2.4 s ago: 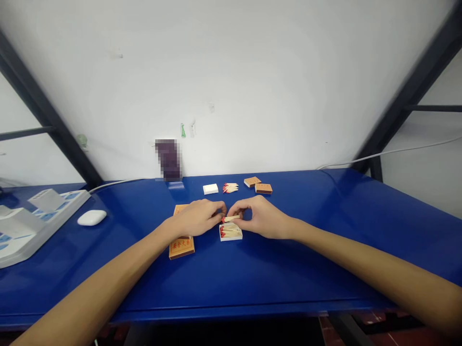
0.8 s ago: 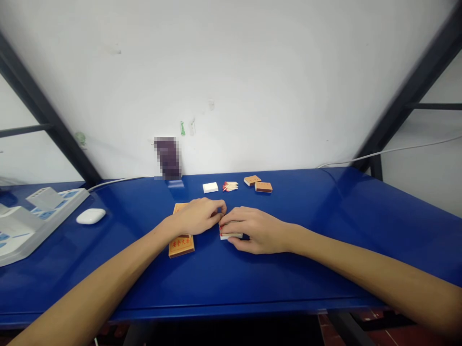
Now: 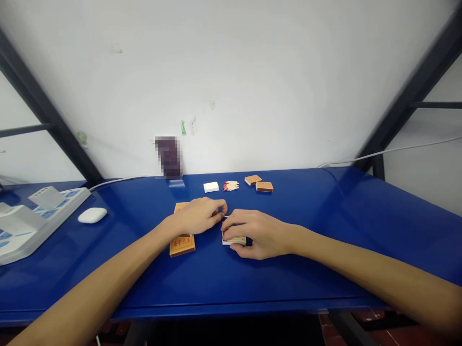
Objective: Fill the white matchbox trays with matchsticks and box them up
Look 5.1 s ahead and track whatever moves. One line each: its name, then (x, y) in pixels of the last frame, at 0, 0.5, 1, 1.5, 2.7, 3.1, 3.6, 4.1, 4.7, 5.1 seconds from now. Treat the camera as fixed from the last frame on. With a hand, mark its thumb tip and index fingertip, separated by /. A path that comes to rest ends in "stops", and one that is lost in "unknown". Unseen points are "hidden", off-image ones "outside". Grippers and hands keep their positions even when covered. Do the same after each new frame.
right hand: (233, 246)/(226, 246) (243, 216)/(239, 216) (244, 222)/(245, 224) (245, 222)/(245, 224) (247, 227)/(257, 228) (243, 224)/(257, 226) (240, 218)/(252, 226) (239, 222)/(233, 221) (243, 216)/(242, 218) (236, 216)/(236, 219)

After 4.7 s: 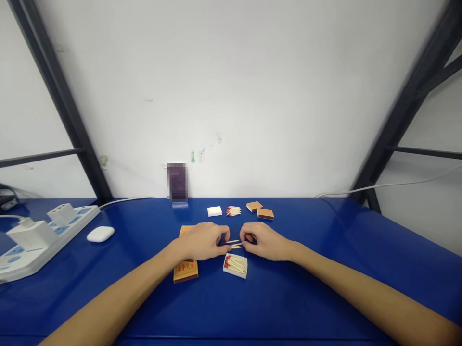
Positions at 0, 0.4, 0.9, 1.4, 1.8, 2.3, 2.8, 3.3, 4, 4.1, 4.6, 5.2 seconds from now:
red-tipped matchstick: (234, 241) (233, 244) (232, 243) (236, 241) (238, 237) (235, 260) hidden hidden hidden hidden hidden hidden
left hand: (232, 248)/(225, 245) (229, 245)/(226, 246) (229, 243)/(225, 245) (231, 242)/(225, 243) (230, 231)/(226, 237) (229, 245)/(227, 246) (232, 244)/(227, 246) (233, 251)/(228, 246) (226, 244)/(225, 247) stops
right hand: (247, 243)/(246, 245) (240, 242)/(240, 246) (235, 244)/(236, 246) (234, 244)/(236, 246) (241, 239)/(243, 245) (241, 265)/(245, 266) (242, 274)/(249, 267) (247, 270)/(251, 270) (246, 267)/(248, 270) (246, 266)/(248, 270) (243, 264)/(243, 268) (244, 255)/(233, 260)

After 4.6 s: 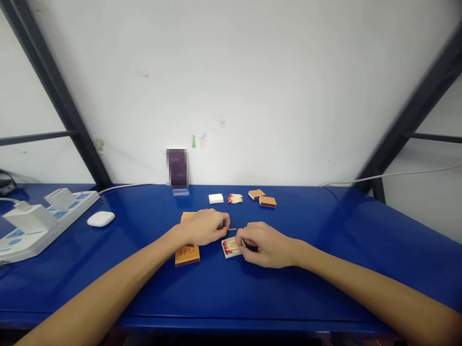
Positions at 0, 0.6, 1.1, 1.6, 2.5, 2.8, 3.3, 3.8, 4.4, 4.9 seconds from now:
white matchbox tray: (233, 247) (231, 246) (229, 246) (229, 246) (228, 249) (232, 247) (238, 230) (235, 233) stops
red-tipped matchstick: (232, 229) (230, 229) (233, 229) (233, 224) (234, 216) (234, 217) (233, 220) (235, 228) hidden hidden
left hand: (226, 228)/(224, 232) (226, 231)/(225, 233) (227, 228)/(225, 231) (229, 224)/(225, 228) (233, 218)/(227, 223) (232, 218)/(227, 223) (232, 221)/(227, 225) (234, 231)/(228, 231) (230, 222)/(227, 227) (229, 228)/(228, 230)
right hand: (243, 249)/(244, 253) (245, 240)/(234, 245) (252, 261)/(248, 259) (244, 266)/(245, 271) (234, 257)/(221, 251) (235, 254)/(220, 248) (239, 238)/(238, 232) (236, 239)/(237, 232) (236, 241)/(240, 240) (237, 236)/(235, 228)

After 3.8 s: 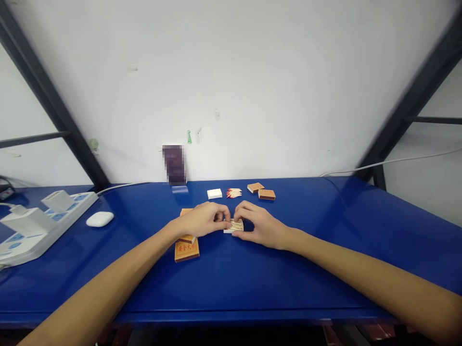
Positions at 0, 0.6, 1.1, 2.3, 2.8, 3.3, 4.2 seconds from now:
orange matchbox sleeve: (267, 194) (267, 194) (267, 194) (257, 220) (250, 224) (251, 224) (245, 226)
left hand: (232, 225)/(227, 225) (228, 217)/(225, 222) (227, 222)/(227, 224) (232, 234)/(229, 224) (233, 235)/(228, 225) (233, 236)/(229, 226) (232, 221)/(226, 225)
right hand: (235, 233)/(236, 226) (235, 235)/(239, 234) (235, 230)/(234, 223) (260, 225)/(255, 217) (250, 230)/(247, 222) (252, 232)/(246, 223) (246, 234)/(239, 225)

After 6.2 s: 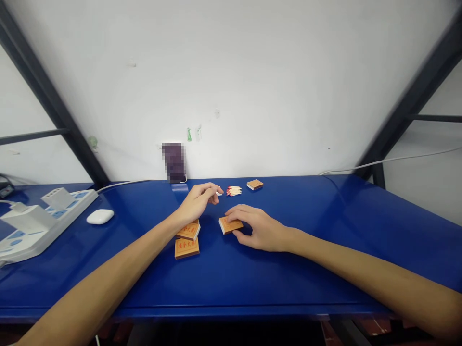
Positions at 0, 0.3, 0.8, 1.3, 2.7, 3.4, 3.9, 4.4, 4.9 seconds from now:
orange matchbox sleeve: (231, 225) (200, 254) (190, 231) (189, 217) stops
white matchbox tray: (219, 191) (219, 191) (219, 191) (219, 191) (244, 241) (256, 247) stops
bunch of red-tipped matchsticks: (234, 191) (234, 191) (234, 191) (234, 191) (236, 209) (242, 211) stops
orange matchbox: (187, 248) (187, 248) (191, 240) (190, 226) stops
orange matchbox: (189, 231) (189, 231) (188, 218) (186, 207) stops
orange matchbox: (187, 211) (187, 211) (188, 208) (186, 197) (189, 196) stops
left hand: (218, 187)/(223, 194) (205, 175)/(210, 183) (200, 191)/(204, 195) (189, 183)/(196, 188) (244, 251)/(246, 236) (250, 258)/(261, 237) (251, 256)/(263, 238) stops
right hand: (237, 233)/(226, 225) (204, 262)/(192, 255) (190, 242)/(183, 234) (192, 226)/(180, 217) (239, 212)/(230, 209) (244, 214)/(237, 213) (245, 212)/(239, 212) (246, 212)/(242, 211) (243, 218)/(236, 212)

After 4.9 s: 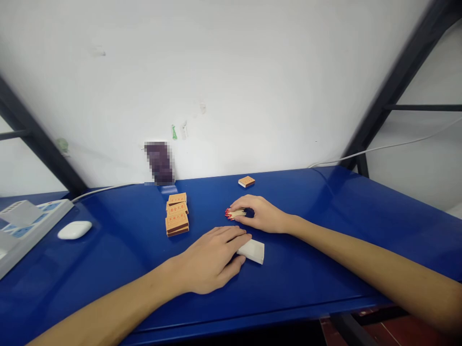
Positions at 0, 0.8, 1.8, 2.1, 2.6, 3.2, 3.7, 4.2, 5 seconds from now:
white matchbox tray: (251, 251) (245, 238) (241, 234) (239, 233) (241, 233) (241, 232) (241, 232) (240, 235) (240, 236)
bunch of red-tipped matchsticks: (235, 213) (237, 213) (241, 226) (239, 230) (242, 231) (241, 231) (241, 231) (242, 235) (240, 236)
left hand: (243, 258)/(257, 240) (240, 247)/(246, 234) (237, 241)/(240, 222) (238, 241)/(243, 222) (229, 227)/(240, 221) (227, 225)/(237, 220) (227, 226)/(236, 224) (235, 233)/(246, 230) (231, 230)/(236, 231)
right hand: (235, 218)/(228, 213) (239, 214)/(230, 213) (241, 229)/(235, 231) (240, 237)/(238, 236) (241, 236)/(240, 237) (245, 240)/(240, 242) (248, 238)/(241, 232) (241, 246)/(233, 228) (241, 248)/(229, 217)

